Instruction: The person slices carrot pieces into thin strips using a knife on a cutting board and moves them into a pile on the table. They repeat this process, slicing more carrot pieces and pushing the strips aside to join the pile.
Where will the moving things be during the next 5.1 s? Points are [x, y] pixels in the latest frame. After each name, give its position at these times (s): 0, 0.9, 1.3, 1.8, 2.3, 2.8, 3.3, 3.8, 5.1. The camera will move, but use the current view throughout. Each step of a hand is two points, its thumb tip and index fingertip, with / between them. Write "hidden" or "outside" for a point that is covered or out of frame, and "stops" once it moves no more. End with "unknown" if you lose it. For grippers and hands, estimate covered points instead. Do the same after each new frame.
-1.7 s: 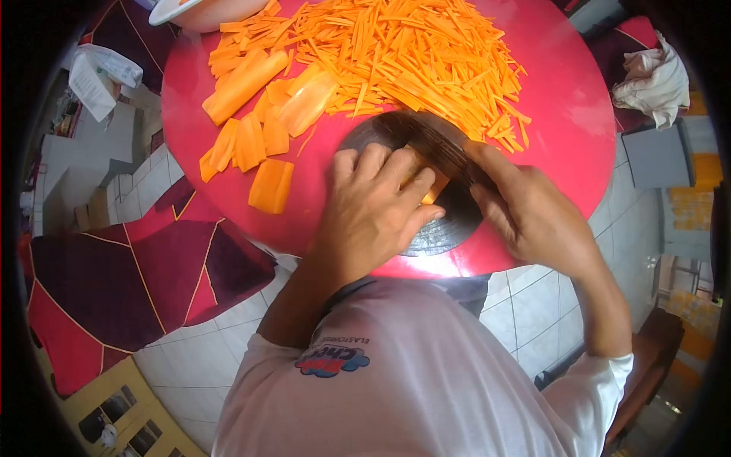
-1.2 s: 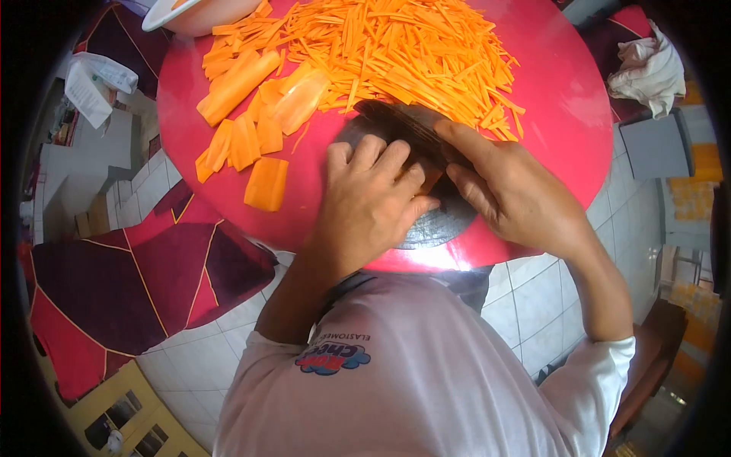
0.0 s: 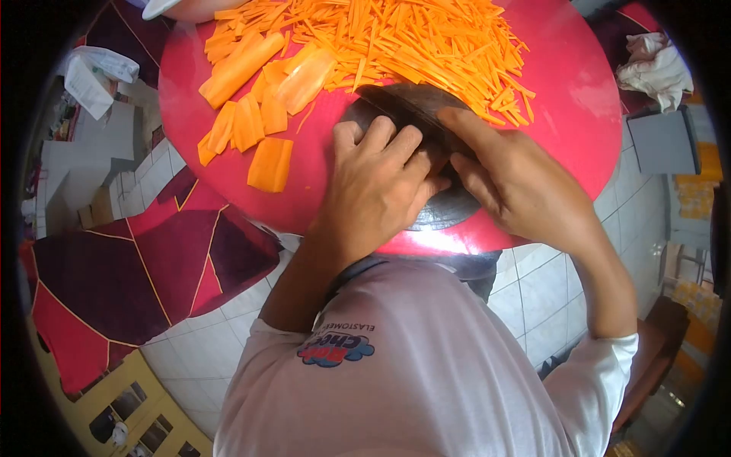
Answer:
cleaver with patterned blade: [423, 123] [424, 135] [416, 127] [421, 134] [408, 127] [416, 136] [410, 131] [405, 130] [433, 155]
left hand: [431, 181]/[424, 161] [429, 179]/[424, 168] [430, 181]/[421, 168] [429, 178]/[418, 172] [422, 183]/[418, 173] [421, 186]/[419, 177] [420, 183]/[419, 176] [415, 182]/[415, 180] [412, 177]/[416, 176]
right hand: [460, 168]/[446, 125] [473, 182]/[450, 130] [459, 169]/[436, 119] [462, 182]/[451, 140] [445, 163]/[429, 116] [461, 179]/[440, 132] [445, 167]/[431, 123] [437, 166]/[421, 126] [464, 197]/[439, 150]

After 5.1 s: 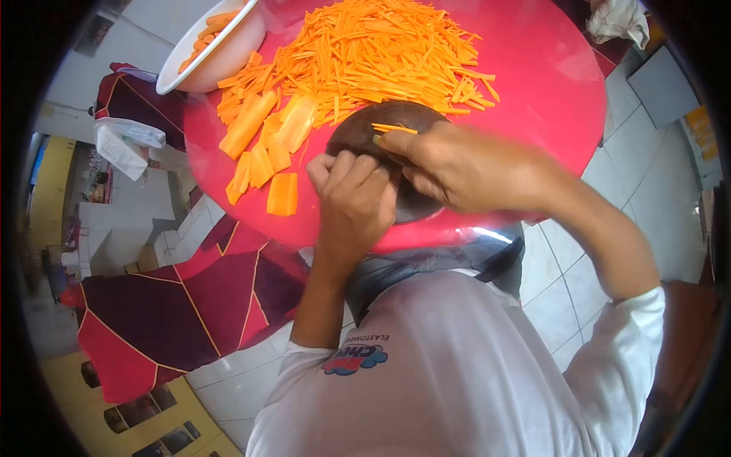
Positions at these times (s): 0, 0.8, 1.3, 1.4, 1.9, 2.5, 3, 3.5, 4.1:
cleaver with patterned blade: [383, 151] [395, 105] [417, 123] [419, 127] [418, 133] [444, 136] [398, 104] [421, 51] [425, 49]
carrot slices cut into strips: [394, 129] [390, 144] [432, 109] [436, 109] [418, 97] [379, 131] hidden hidden hidden
left hand: [387, 178]/[387, 175] [391, 178]/[385, 168] [351, 140]/[344, 137] [349, 133]/[342, 131] [400, 106]/[390, 91] [351, 97]/[348, 88] [292, 143]/[283, 131] [295, 124]/[286, 117] [296, 124]/[287, 109]
right hand: [416, 177]/[390, 146] [425, 111]/[409, 94] [481, 143]/[446, 119] [482, 144]/[443, 126] [458, 165]/[422, 146] [502, 159]/[468, 135] [447, 116]/[422, 98] [454, 42]/[442, 36] [448, 29]/[443, 37]

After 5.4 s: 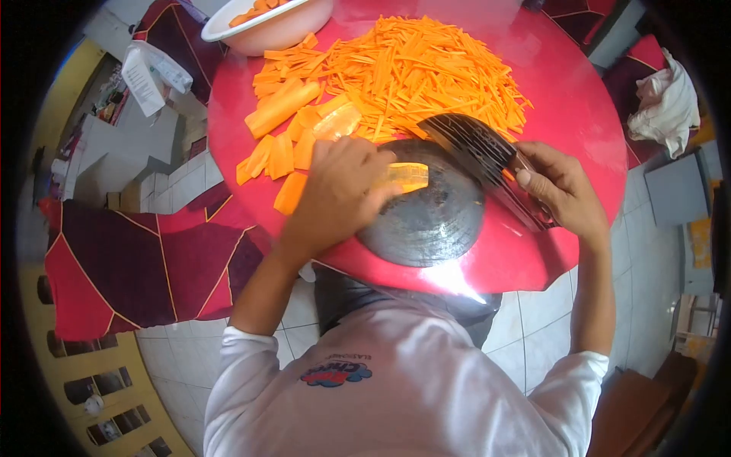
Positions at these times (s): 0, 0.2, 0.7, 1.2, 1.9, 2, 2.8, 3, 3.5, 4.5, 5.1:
cleaver with patterned blade: [482, 154] [480, 150] [483, 152] [477, 151] [484, 161] [483, 158] [492, 174] [497, 194] [472, 193] [488, 225] [485, 198]
flat carrot slice: [403, 177] [399, 185] [399, 185] [399, 185] [399, 185] [399, 185] [399, 183] [398, 183] [416, 213] [411, 208] [408, 198]
carrot slices cut into strips: [337, 121] [342, 119] [342, 117] [345, 121] [400, 180] [401, 174] [398, 175] [396, 176] [412, 204] [410, 202] [405, 193]
left hand: [392, 188]/[389, 159] [345, 137]/[335, 111] [343, 138]/[329, 120] [348, 136]/[342, 102] [391, 186]/[403, 158] [394, 177]/[405, 149] [389, 202]/[402, 158] [383, 201]/[403, 154] [412, 246]/[415, 174] [373, 224]/[406, 176] [402, 237]/[410, 186]
right hand: [517, 172]/[507, 155] [512, 170]/[503, 153] [513, 174]/[504, 157] [508, 174]/[500, 156] [515, 186]/[512, 161] [514, 185]/[512, 159] [522, 195]/[518, 169] [526, 220]/[524, 192] [505, 218]/[500, 190] [527, 267]/[519, 233] [537, 224]/[521, 199]

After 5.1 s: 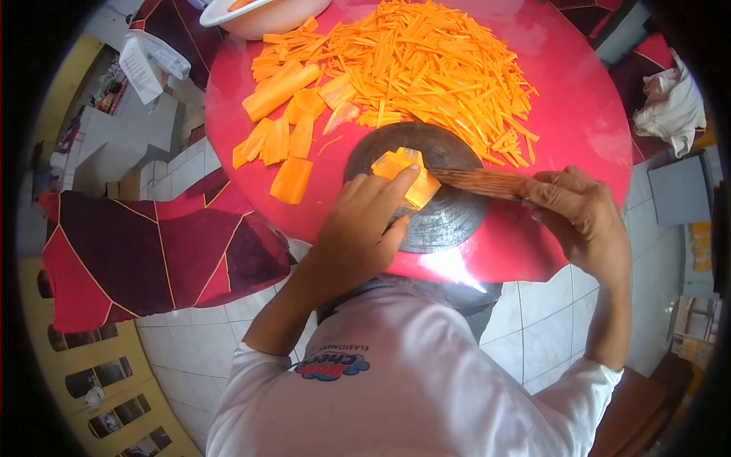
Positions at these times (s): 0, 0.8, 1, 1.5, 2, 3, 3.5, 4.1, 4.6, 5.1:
cleaver with patterned blade: [489, 183] [499, 178] [505, 186] [497, 178] [464, 168] [433, 155] [424, 156] [416, 148] stops
flat carrot slice: [408, 179] [406, 182] [420, 188] [410, 168] [398, 172] [393, 161] [393, 162] [392, 165] stops
carrot slices cut into strips: [405, 175] [410, 181] [423, 187] [411, 163] [403, 170] stops
left hand: [401, 222]/[411, 169] [390, 206]/[422, 150] [409, 213]/[433, 150] [411, 190]/[403, 134] [403, 198]/[391, 146] [407, 202]/[399, 159] [409, 203]/[400, 162] [413, 200]/[402, 160] [421, 213]/[411, 176] [414, 202]/[405, 169]
right hand: [542, 212]/[526, 185] [530, 212]/[531, 183] [534, 213]/[533, 184] [523, 213]/[525, 175] [494, 199]/[487, 162] [469, 185]/[464, 147] [464, 190]/[453, 152] [455, 182]/[440, 149] [444, 185]/[444, 159] [452, 184]/[437, 144]

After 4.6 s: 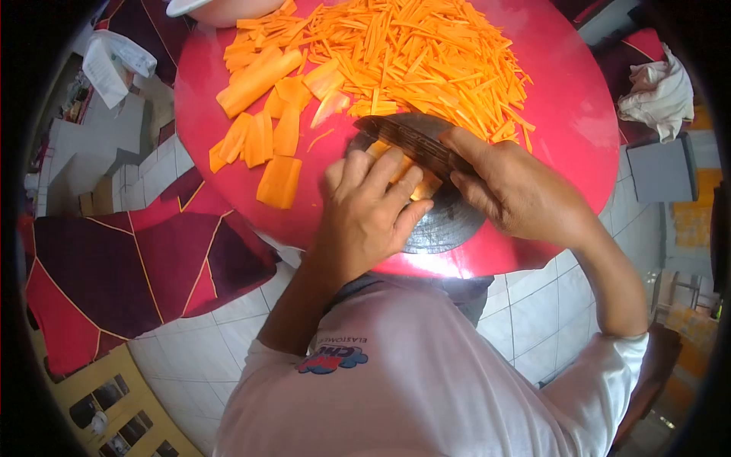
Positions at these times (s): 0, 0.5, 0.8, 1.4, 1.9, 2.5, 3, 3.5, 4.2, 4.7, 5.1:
cleaver with patterned blade: [423, 149] [427, 150] [432, 155] [424, 152] [418, 149] [412, 147] [414, 149] [416, 149] [413, 153] [404, 154] [394, 153]
left hand: [426, 212]/[416, 173] [419, 201]/[410, 167] [416, 197]/[408, 164] [417, 198]/[408, 165] [415, 201]/[407, 163] [413, 200]/[405, 165] [414, 200]/[406, 164] [414, 202]/[404, 169] [411, 200]/[405, 173] [401, 201]/[402, 176] [399, 198]/[399, 180]
right hand: [458, 187]/[458, 158] [468, 187]/[450, 142] [473, 195]/[458, 153] [463, 194]/[455, 163] [462, 192]/[445, 152] [452, 187]/[437, 152] [454, 190]/[439, 151] [456, 190]/[442, 153] [449, 189]/[433, 149] [441, 191]/[431, 161] [437, 188]/[424, 157]

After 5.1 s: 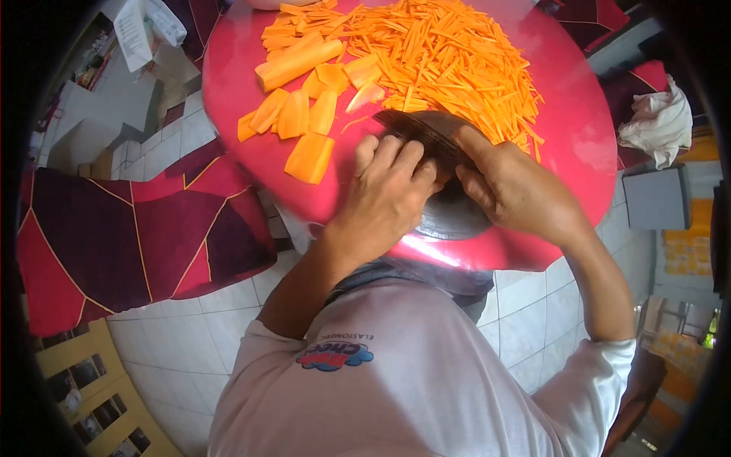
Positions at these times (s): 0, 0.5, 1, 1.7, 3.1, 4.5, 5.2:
cleaver with patterned blade: [432, 141] [440, 142] [426, 139] [422, 141] [427, 143] [441, 130] [469, 173]
carrot slices cut into strips: [432, 168] [431, 165] [433, 170] [435, 177] [431, 179] [428, 154] [460, 149]
left hand: [427, 185]/[431, 167] [424, 184]/[428, 170] [421, 187]/[420, 181] [417, 183]/[414, 185] [411, 185]/[417, 179] [414, 179]/[418, 175] [450, 169]/[459, 136]
right hand: [467, 176]/[457, 148] [469, 179]/[465, 154] [457, 175]/[450, 149] [457, 175]/[442, 138] [457, 176]/[442, 142] [475, 160]/[472, 138] [493, 208]/[495, 192]

